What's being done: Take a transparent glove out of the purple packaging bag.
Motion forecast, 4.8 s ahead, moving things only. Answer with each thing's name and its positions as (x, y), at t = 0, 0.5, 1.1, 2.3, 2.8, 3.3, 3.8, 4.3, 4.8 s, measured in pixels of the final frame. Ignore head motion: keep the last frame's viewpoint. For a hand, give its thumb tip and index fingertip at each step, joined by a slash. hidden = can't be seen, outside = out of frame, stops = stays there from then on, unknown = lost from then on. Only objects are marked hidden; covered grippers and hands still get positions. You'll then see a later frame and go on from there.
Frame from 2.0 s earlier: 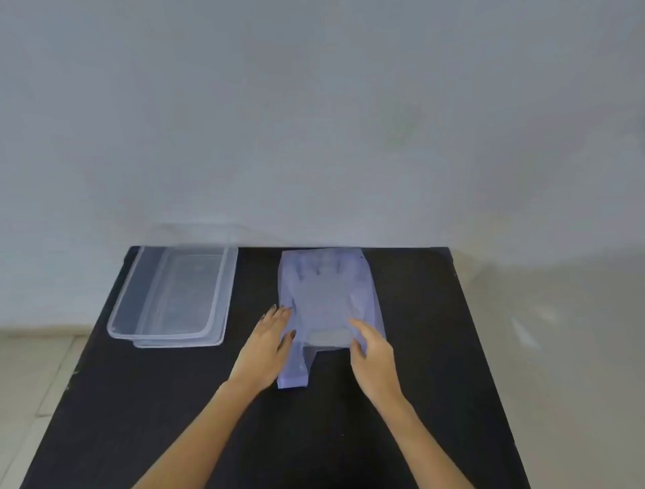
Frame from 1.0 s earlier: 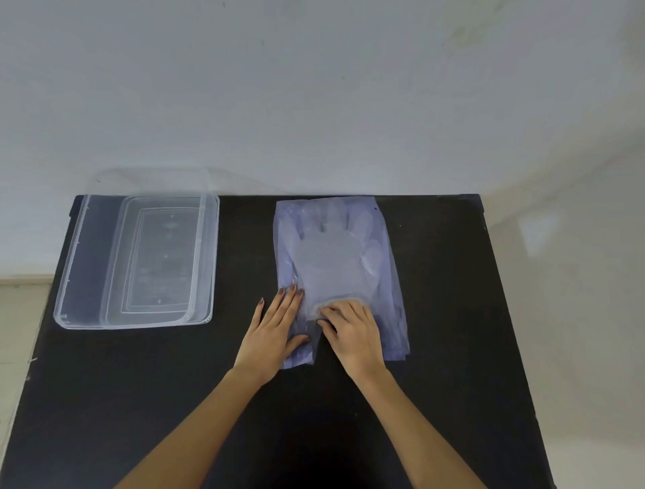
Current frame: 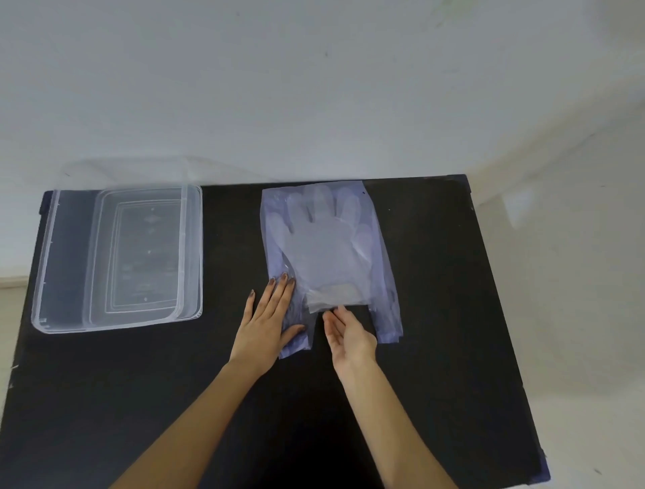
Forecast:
transparent plastic glove: (322, 252) (322, 252) (322, 252) (327, 269) (332, 289) (339, 318) (342, 359) (362, 357) (364, 369)
transparent plastic glove: (322, 252) (322, 252) (322, 252) (327, 269) (332, 289) (339, 318) (342, 359) (362, 357) (364, 369)
left hand: (302, 322)/(288, 279) (302, 323)/(288, 280) (300, 322)/(288, 281) (303, 322)/(288, 280) (299, 321)/(289, 279) (302, 322)/(289, 279) (295, 338)/(289, 279) (294, 317)/(296, 279) (356, 292)/(369, 263)
right hand: (335, 309)/(332, 310) (333, 306)/(332, 307) (321, 309)/(312, 314) (343, 315)/(343, 319) (356, 347)/(353, 348) (370, 370)/(369, 366) (400, 398)/(405, 388) (422, 385)/(428, 378) (426, 379)/(430, 375)

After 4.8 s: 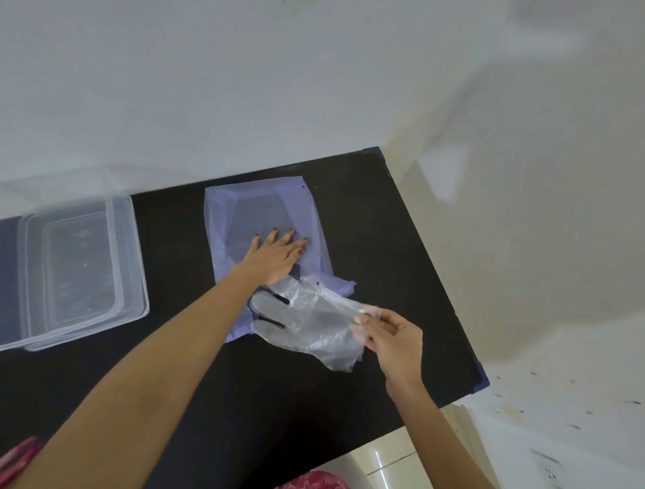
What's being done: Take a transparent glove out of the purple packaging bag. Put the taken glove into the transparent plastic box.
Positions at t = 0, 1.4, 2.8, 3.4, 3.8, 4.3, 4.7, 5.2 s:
transparent plastic glove: (310, 323) (339, 317) (309, 354) (312, 379) (311, 377) (312, 378) (308, 376) (299, 372)
transparent plastic glove: (310, 323) (332, 304) (307, 337) (309, 364) (308, 361) (311, 364) stops
left hand: (296, 262)/(304, 235) (396, 375)/(364, 341) (312, 436)/(321, 423) (314, 459)/(312, 446) (296, 463)/(294, 439) (295, 448)/(295, 439) (289, 429)/(286, 427) (281, 424)/(278, 419)
right hand: (360, 315)/(365, 312) (374, 300)/(394, 267) (372, 383)/(377, 365) (372, 398)/(376, 385) (366, 414)/(362, 398) (375, 435)/(369, 399) (369, 423)/(364, 394) (331, 386)/(331, 369)

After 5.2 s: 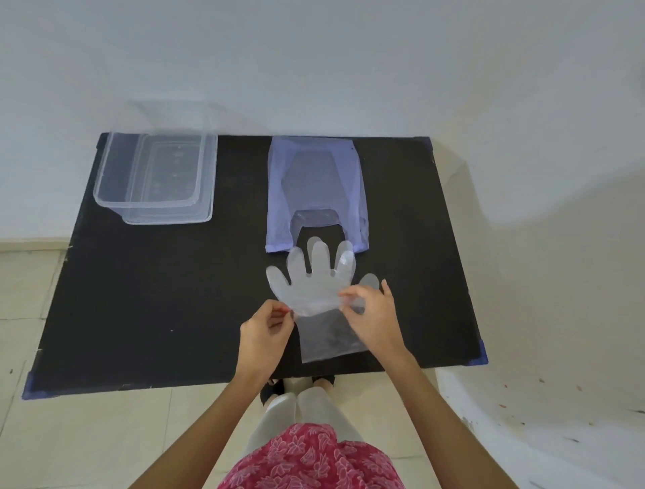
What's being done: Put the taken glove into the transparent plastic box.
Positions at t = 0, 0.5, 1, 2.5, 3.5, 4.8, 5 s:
transparent plastic glove: (314, 285) (304, 263) (295, 221) (52, 228) (67, 195) (118, 106) (115, 89)
left hand: (291, 315)/(290, 311) (262, 256)/(283, 269) (264, 195)/(263, 183) outside (43, 142)/(38, 129) (81, 73)/(88, 73) (63, 60)/(83, 67)
right hand: (338, 301)/(341, 291) (332, 235)/(327, 232) (315, 177)/(314, 177) (89, 145)/(92, 139) (110, 81)/(113, 102) (156, 78)/(151, 76) (151, 65)/(147, 63)

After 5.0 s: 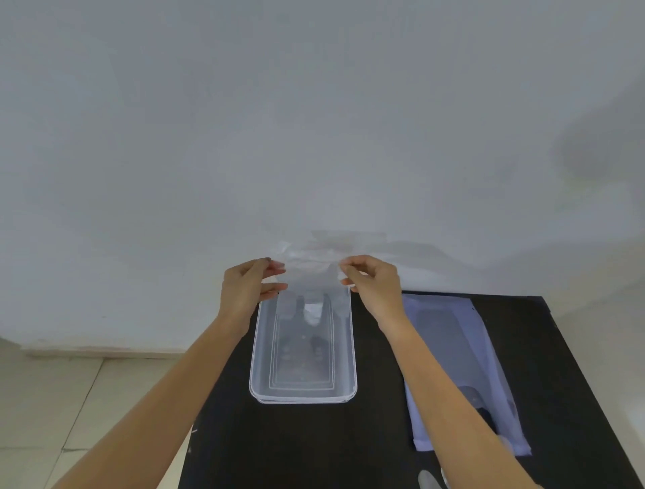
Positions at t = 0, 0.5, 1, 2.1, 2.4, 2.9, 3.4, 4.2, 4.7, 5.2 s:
transparent plastic glove: (307, 287) (306, 315) (305, 324) (306, 340) stops
left hand: (266, 261)/(280, 265) (276, 329)/(274, 323) (283, 348)/(280, 327) (310, 370)/(308, 326) (317, 365)/(307, 323) (327, 325)/(314, 297) (327, 318)/(313, 289) (324, 351)/(312, 314) (322, 358)/(314, 319) (323, 350)/(312, 316)
right hand: (346, 266)/(342, 264) (342, 322)/(335, 320) (334, 353)/(330, 356) (358, 338)/(354, 329) (348, 344)/(354, 328) (347, 339)/(352, 326) (345, 338)/(352, 326) (330, 303)/(323, 294) (310, 305)/(305, 300) (319, 309)/(309, 286)

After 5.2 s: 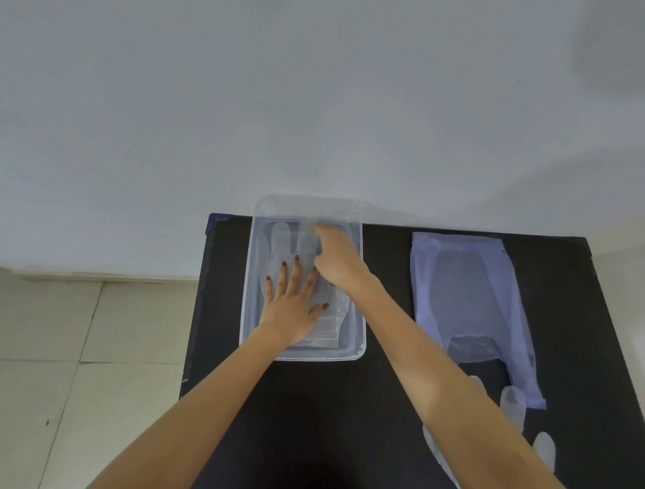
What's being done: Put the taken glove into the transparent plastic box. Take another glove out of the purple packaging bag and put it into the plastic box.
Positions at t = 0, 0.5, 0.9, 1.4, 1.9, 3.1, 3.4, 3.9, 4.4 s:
transparent plastic glove: (303, 286) (308, 299) stops
transparent plastic glove: (499, 447) (499, 447) (499, 447) (499, 447) (487, 461) (410, 365) (370, 271) (325, 209) (309, 258)
left hand: (326, 300)/(314, 260) (345, 319)/(348, 297) (418, 455)/(428, 434) outside outside (383, 394)/(389, 367) (330, 284)/(336, 257) (272, 213)/(278, 175) (260, 294)/(270, 267)
right hand: (324, 253)/(312, 224) (447, 334)/(437, 313) (511, 460)/(506, 441) outside outside (526, 401)/(503, 381) (465, 319)/(444, 303) (387, 235)/(402, 184) (349, 311)/(357, 266)

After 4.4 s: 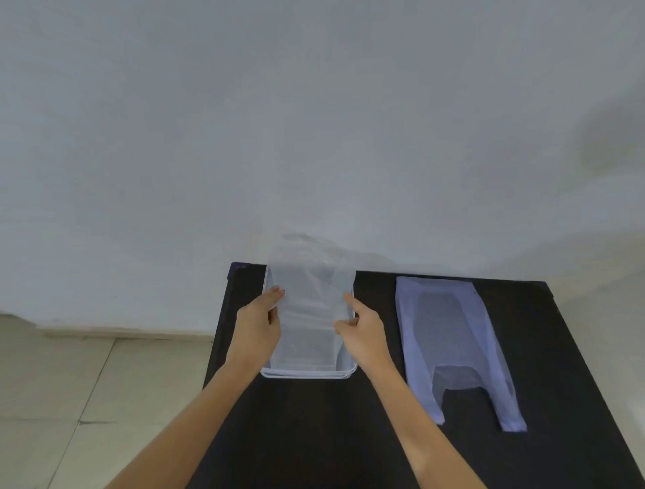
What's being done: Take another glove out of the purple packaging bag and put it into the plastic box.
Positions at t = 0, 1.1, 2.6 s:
transparent plastic glove: (310, 292) (306, 312) (307, 319)
left hand: (273, 311)/(281, 292) (290, 331)/(294, 315) (312, 341)/(312, 337)
right hand: (341, 326)/(347, 292) (324, 351)/(326, 338) (353, 334)/(356, 320)

